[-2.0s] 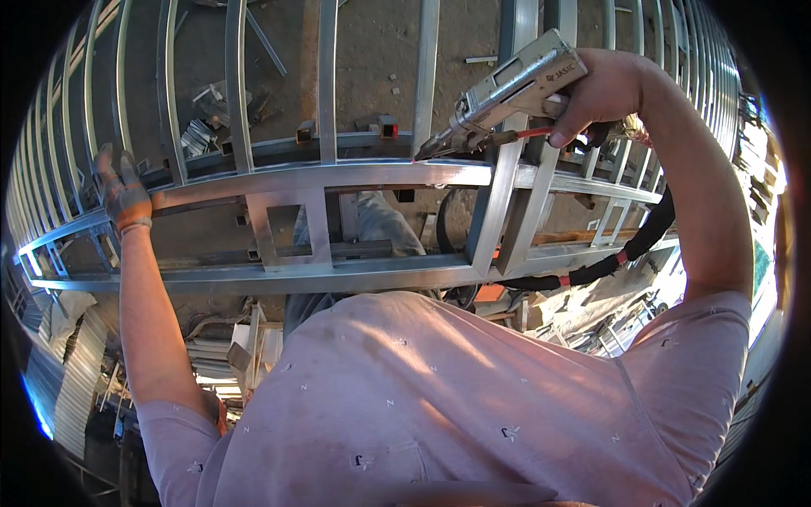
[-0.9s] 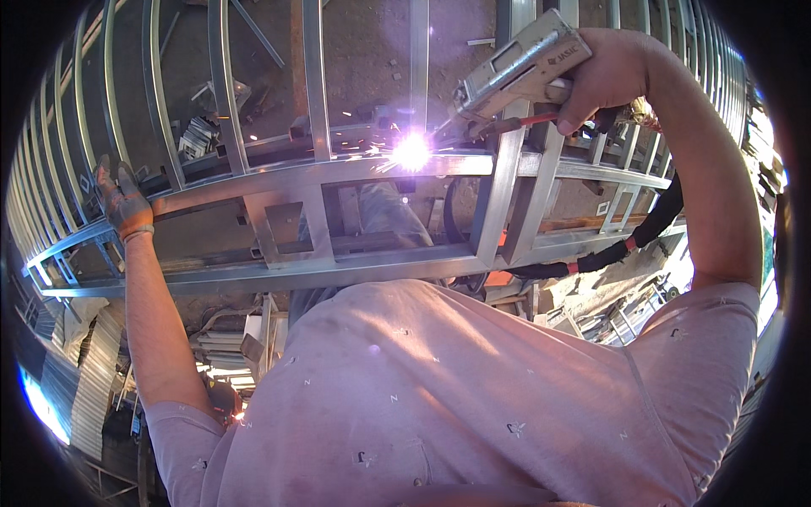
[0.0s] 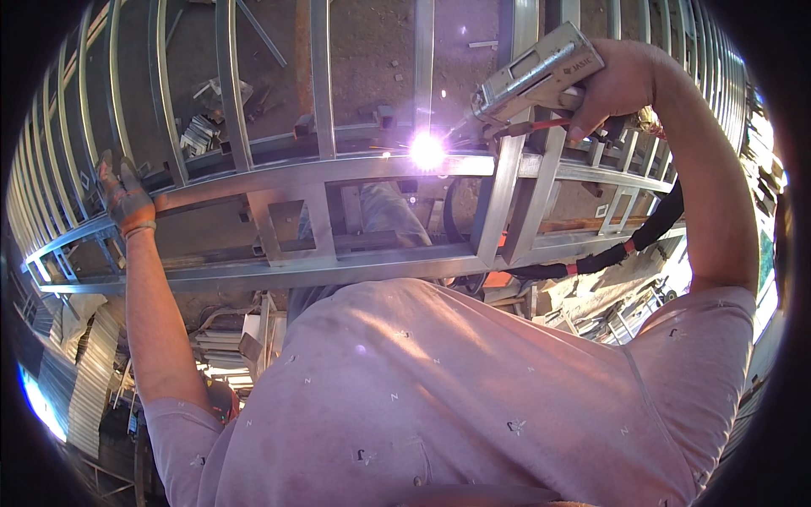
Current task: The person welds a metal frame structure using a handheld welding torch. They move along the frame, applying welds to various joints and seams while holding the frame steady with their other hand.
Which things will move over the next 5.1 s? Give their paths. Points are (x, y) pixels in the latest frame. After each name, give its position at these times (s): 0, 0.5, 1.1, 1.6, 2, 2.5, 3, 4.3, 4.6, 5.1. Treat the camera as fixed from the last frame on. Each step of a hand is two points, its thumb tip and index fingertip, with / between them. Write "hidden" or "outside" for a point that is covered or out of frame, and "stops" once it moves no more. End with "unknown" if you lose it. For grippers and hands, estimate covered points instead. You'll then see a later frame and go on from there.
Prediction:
silver handheld welding torch: (541, 76) (550, 80) (560, 77) (461, 65) (432, 64) (429, 65) (435, 67) (450, 67) (454, 65) (464, 64)
right hand: (578, 138)/(561, 107) (592, 145)/(565, 100) (604, 140)/(580, 101) (502, 127)/(475, 80) (468, 124)/(449, 79) (471, 126)/(448, 81) (479, 124)/(453, 84) (497, 129)/(468, 84) (499, 128)/(471, 85) (512, 124)/(482, 73)

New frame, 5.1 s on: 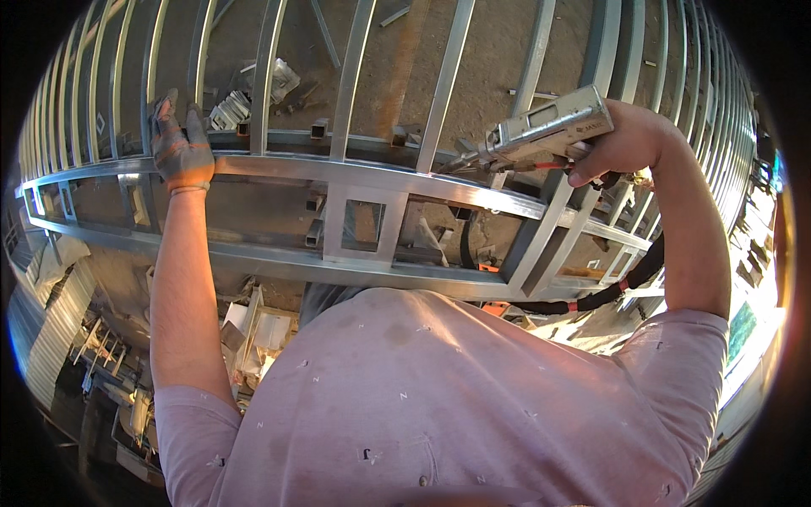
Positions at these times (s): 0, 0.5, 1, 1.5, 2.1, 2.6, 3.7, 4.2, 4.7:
silver handheld welding torch: (551, 129) (551, 132) (502, 95) (460, 94) (461, 104) (460, 103) (468, 104) (476, 104) (510, 75)
right hand: (578, 187)/(559, 139) (579, 190)/(559, 145) (518, 151)/(511, 120) (476, 158)/(472, 135) (482, 169)/(468, 135) (485, 165)/(470, 137) (492, 164)/(476, 137) (501, 167)/(483, 137) (526, 152)/(511, 118)

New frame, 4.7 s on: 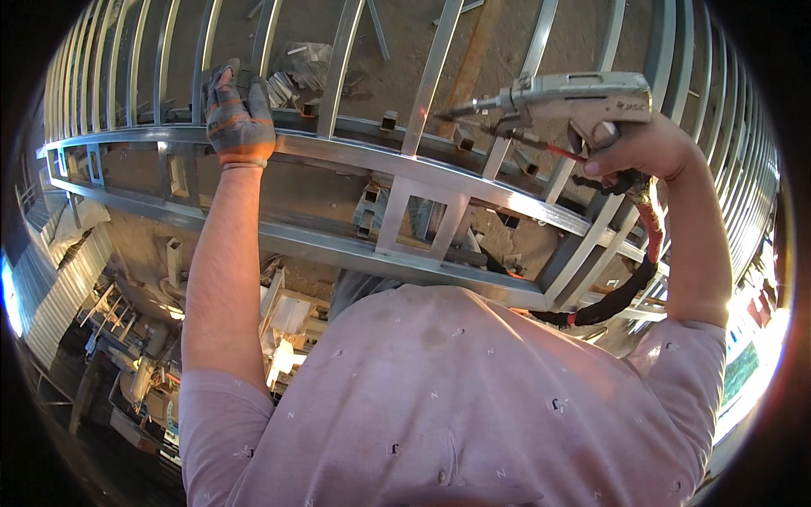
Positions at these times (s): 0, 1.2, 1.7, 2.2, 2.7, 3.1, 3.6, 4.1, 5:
silver handheld welding torch: (580, 100) (443, 83) (444, 83) (448, 84) (454, 87) (459, 88) (500, 80) (628, 273) (450, 59)
left hand: (256, 84)/(235, 67) (255, 85)/(239, 67) (255, 85)/(236, 67) (257, 85)/(237, 69) (256, 93)/(238, 74) (254, 89)/(236, 71) (257, 86)/(239, 66) (273, 74)/(257, 58) (138, 82)/(126, 80)
right hand: (587, 174)/(576, 140) (466, 152)/(460, 128) (465, 152)/(454, 127) (471, 153)/(455, 125) (476, 152)/(471, 131) (480, 155)/(472, 133) (521, 156)/(508, 121) (588, 303)/(590, 280) (450, 191)/(475, 119)

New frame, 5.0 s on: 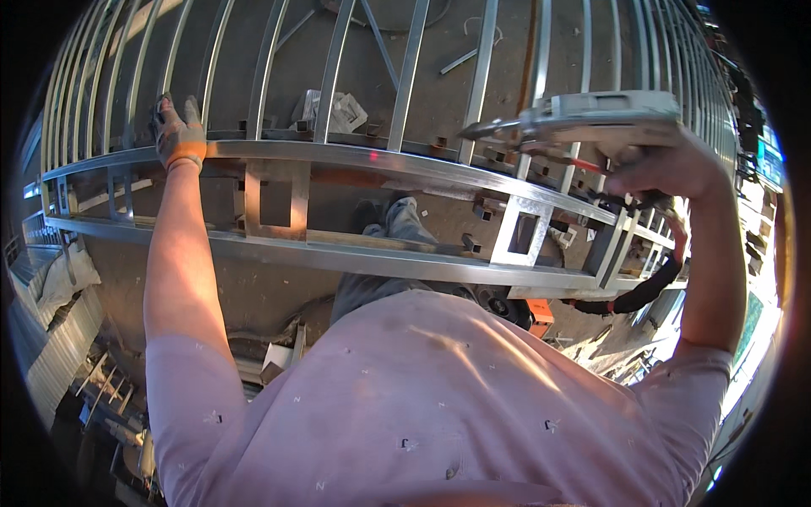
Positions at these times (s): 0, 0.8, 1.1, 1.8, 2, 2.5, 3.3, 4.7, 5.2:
silver handheld welding torch: (601, 122) (493, 110) (492, 109) (492, 110) (494, 111) (500, 115) (512, 115) (423, 93) (423, 92)
left hand: (187, 99)/(166, 97) (175, 115)/(156, 106) (175, 115)/(154, 109) (173, 115)/(154, 108) (172, 117)/(154, 107) (173, 116)/(155, 106) (174, 116)/(156, 110) (182, 116)/(163, 109) (180, 124)/(167, 112)
right hand: (614, 187)/(606, 152) (513, 153)/(497, 135) (513, 154)/(494, 134) (515, 155)/(497, 138) (517, 156)/(500, 138) (520, 157)/(503, 140) (537, 161)/(518, 140) (444, 140)/(429, 124) (445, 140)/(427, 123)

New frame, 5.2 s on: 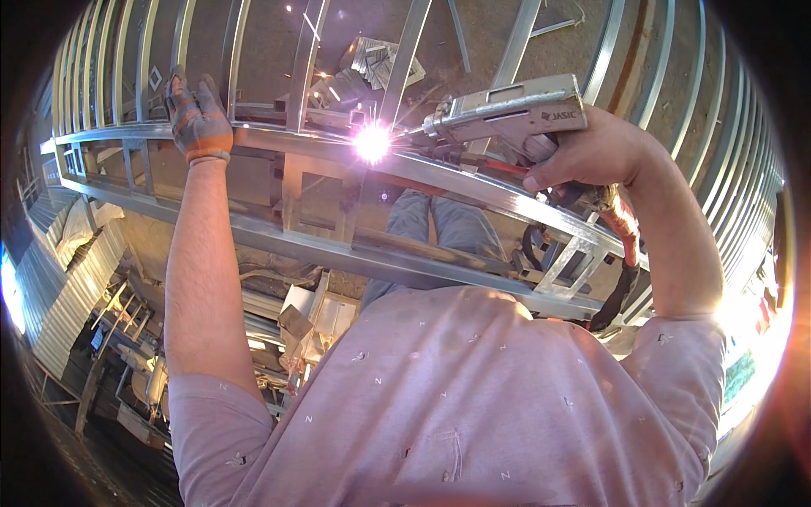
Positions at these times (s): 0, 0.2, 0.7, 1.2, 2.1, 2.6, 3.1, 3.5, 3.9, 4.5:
silver handheld welding torch: (520, 112) (521, 113) (525, 116) (532, 119) (646, 60) (432, 79) (432, 84) (432, 87) (437, 89) (444, 91)
left hand: (204, 88)/(188, 75) (204, 93)/(194, 75) (212, 86)/(184, 72) (212, 86)/(184, 72) (214, 80)/(189, 69) (158, 85)/(138, 73) stops
right hand: (533, 188)/(514, 147) (535, 188)/(516, 147) (540, 188)/(523, 149) (544, 190)/(528, 152) (633, 197)/(621, 113) (443, 157)/(437, 116) (448, 159)/(438, 122) (448, 158)/(439, 126) (454, 158)/(446, 125) (462, 159)/(458, 135)

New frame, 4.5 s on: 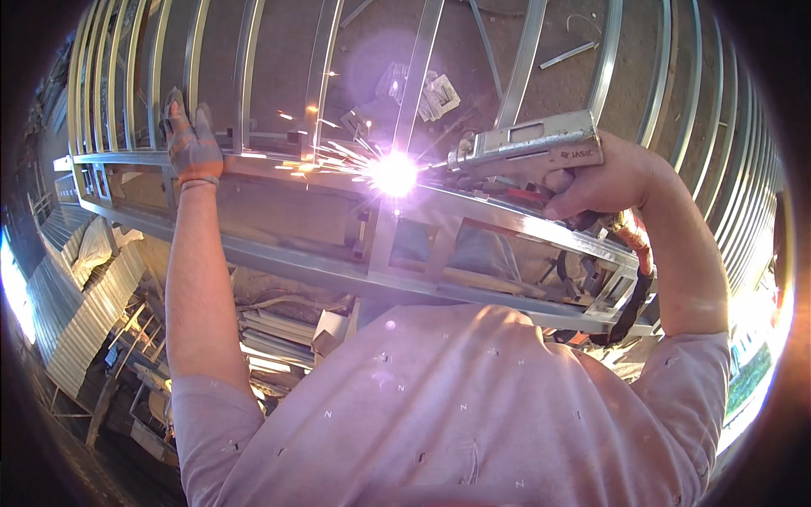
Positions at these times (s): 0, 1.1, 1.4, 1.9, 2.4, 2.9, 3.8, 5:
silver handheld welding torch: (536, 147) (553, 110) (451, 119) (441, 120) (441, 120) (443, 120) (459, 119) (649, 402)
left hand: (202, 110)/(177, 95) (203, 109)/(180, 96) (204, 108)/(180, 96) (206, 108)/(184, 97) (205, 106)/(180, 93) (204, 108)/(181, 94) (205, 104)/(180, 94) (220, 85)/(194, 74)
right hand: (555, 212)/(545, 187) (560, 201)/(542, 148) (462, 196)/(448, 151) (453, 195)/(438, 154) (450, 197)/(437, 158) (452, 195)/(442, 158) (469, 190)/(456, 152) (597, 418)/(618, 392)

